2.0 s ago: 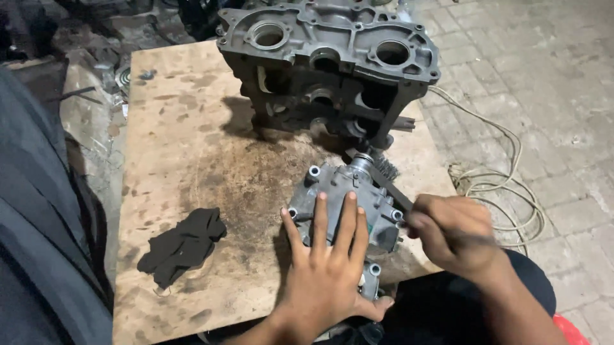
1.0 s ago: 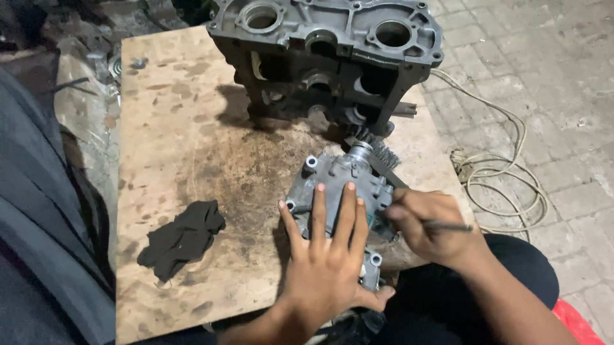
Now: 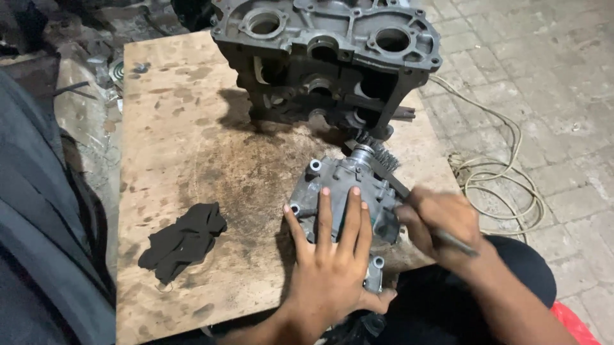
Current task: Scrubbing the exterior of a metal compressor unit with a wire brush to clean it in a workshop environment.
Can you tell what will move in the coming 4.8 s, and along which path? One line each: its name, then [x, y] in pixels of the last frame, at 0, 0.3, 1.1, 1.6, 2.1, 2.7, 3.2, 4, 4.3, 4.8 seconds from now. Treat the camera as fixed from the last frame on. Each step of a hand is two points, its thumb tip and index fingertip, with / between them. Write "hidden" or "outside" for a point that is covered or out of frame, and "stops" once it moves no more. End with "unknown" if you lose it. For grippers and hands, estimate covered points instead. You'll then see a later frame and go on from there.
thin dark metal rod tool: [441, 235] [433, 250] [427, 248] [443, 240] [446, 248] [424, 233] [422, 240] [454, 225] [454, 232] [444, 213]
right hand: [398, 211]/[417, 231] [384, 228]/[395, 234] [378, 229]/[391, 239] [388, 219]/[398, 229] [391, 222]/[401, 233] [397, 212]/[400, 208] [390, 215]/[390, 220] [407, 208]/[421, 223] [403, 210]/[416, 225] [410, 201]/[418, 217]

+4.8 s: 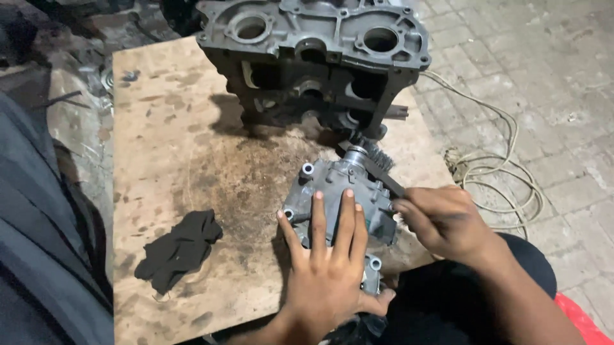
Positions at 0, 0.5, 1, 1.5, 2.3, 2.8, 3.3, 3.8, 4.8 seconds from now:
grey metal compressor with teal label: [339, 218] [341, 219] [335, 211] [336, 210] [317, 211] [317, 222] [316, 224] [320, 219] [322, 221]
large wire brush with flat handle: [383, 176] [383, 176] [383, 176] [383, 176] [397, 164] [448, 180] [376, 223] [396, 189] [402, 193]
thin dark metal rod tool: [434, 217] [436, 230] [534, 229] [438, 196] [405, 245] stops
left hand: [400, 296]/[360, 209] [402, 301]/[361, 211] [389, 292]/[362, 202] [368, 285]/[367, 272] [326, 292]/[326, 281] [335, 314]/[284, 205] [340, 311]/[284, 205] [341, 303]/[286, 206] [344, 303]/[288, 206]
right hand: [400, 205]/[409, 220] [397, 211]/[409, 228] [445, 191]/[424, 195] [394, 206]/[395, 180] [411, 198]/[413, 161] [452, 160]/[448, 167] [376, 201]/[381, 200] [404, 173]/[404, 168] [412, 175]/[410, 169]

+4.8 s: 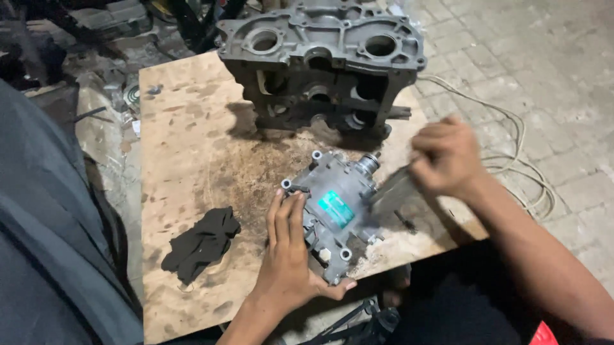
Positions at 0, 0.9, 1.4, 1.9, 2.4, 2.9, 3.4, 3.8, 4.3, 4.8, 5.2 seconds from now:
large wire brush with flat handle: [408, 180] [378, 225] [407, 179] [393, 196] [376, 218] [407, 178] [442, 153] [446, 115] [458, 115] [412, 164] [453, 133]
left hand: [358, 281]/[304, 194] [365, 281]/[306, 195] [361, 281]/[304, 194] [364, 282]/[306, 195] [366, 284]/[307, 198] [367, 284]/[307, 197] [368, 286]/[308, 199] [364, 282]/[319, 197] [363, 283]/[349, 212] stops
right hand: [416, 163]/[414, 157] [384, 192]/[382, 170] [418, 159]/[418, 150] [401, 175]/[402, 166] [380, 196]/[383, 186] [413, 159]/[411, 155] [454, 134]/[450, 126] [457, 110]/[441, 137] [442, 133]/[443, 112] [394, 173]/[395, 175] [415, 146]/[432, 151]

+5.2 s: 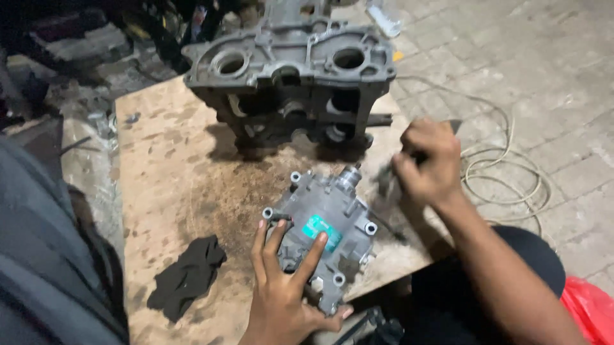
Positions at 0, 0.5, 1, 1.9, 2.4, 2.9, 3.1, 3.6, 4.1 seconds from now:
large wire brush with flat handle: [414, 161] [393, 198] [408, 151] [374, 216] [397, 170] [407, 174] [385, 189] [418, 151] [413, 186]
right hand: [387, 167]/[406, 170] [367, 212]/[384, 207] [387, 165]/[400, 163] [356, 224]/[379, 218] [379, 176]/[395, 174] [387, 183]/[403, 186] [368, 200]/[386, 199] [387, 162]/[405, 163] [374, 204]/[387, 202]

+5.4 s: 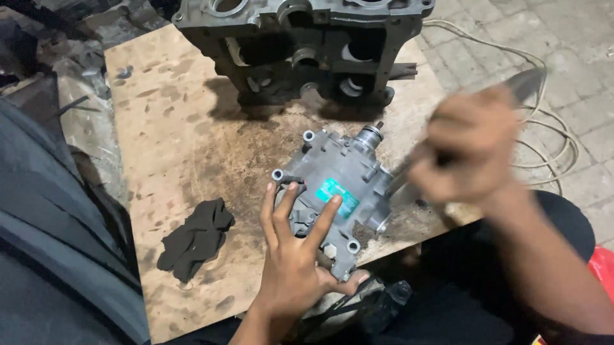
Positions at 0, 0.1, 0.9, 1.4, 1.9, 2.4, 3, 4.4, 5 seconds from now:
large wire brush with flat handle: [451, 144] [392, 189] [420, 167] [357, 253] [380, 203] [398, 177] [355, 239] [409, 199] [435, 184]
left hand: [369, 280]/[339, 200] [367, 276]/[340, 202] [373, 276]/[298, 192] [310, 255]/[301, 191] [350, 264]/[298, 192] [370, 283]/[297, 188] [338, 244]/[297, 187] [369, 260]/[295, 186] [382, 238]/[297, 197]
right hand: [388, 180]/[410, 178] [352, 220]/[369, 212] [389, 179]/[400, 178] [326, 297]/[348, 290] [345, 235]/[363, 233] [360, 212]/[372, 215] [330, 271]/[343, 264] [372, 208]/[384, 206] [395, 185]/[421, 200]

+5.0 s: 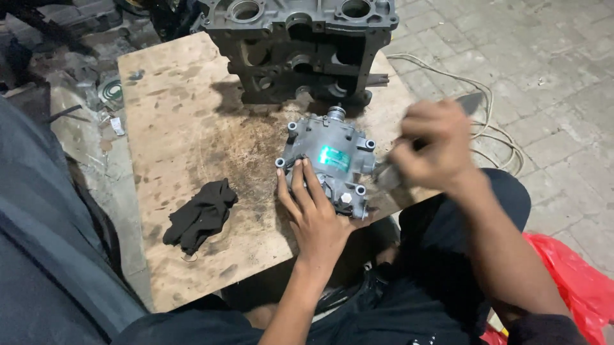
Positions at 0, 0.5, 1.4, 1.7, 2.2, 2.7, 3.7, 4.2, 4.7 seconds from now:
large wire brush with flat handle: [424, 144] [436, 147] [409, 154] [378, 159] [385, 166] [362, 200] [390, 169] [400, 167] [400, 160]
left hand: [379, 202]/[310, 162] [355, 195]/[310, 140] [360, 203]/[309, 155] [330, 200]/[309, 157] [328, 192]/[308, 152] [332, 207]/[313, 150] [319, 207]/[311, 150] [313, 206]/[310, 152] [318, 206]/[312, 148]
right hand: [393, 146]/[413, 157] [401, 145]/[425, 156] [381, 156]/[400, 167] [350, 182]/[366, 181] [352, 179]/[371, 181] [338, 215]/[361, 213] [361, 180]/[379, 188] [367, 172]/[390, 181] [369, 164]/[380, 169]

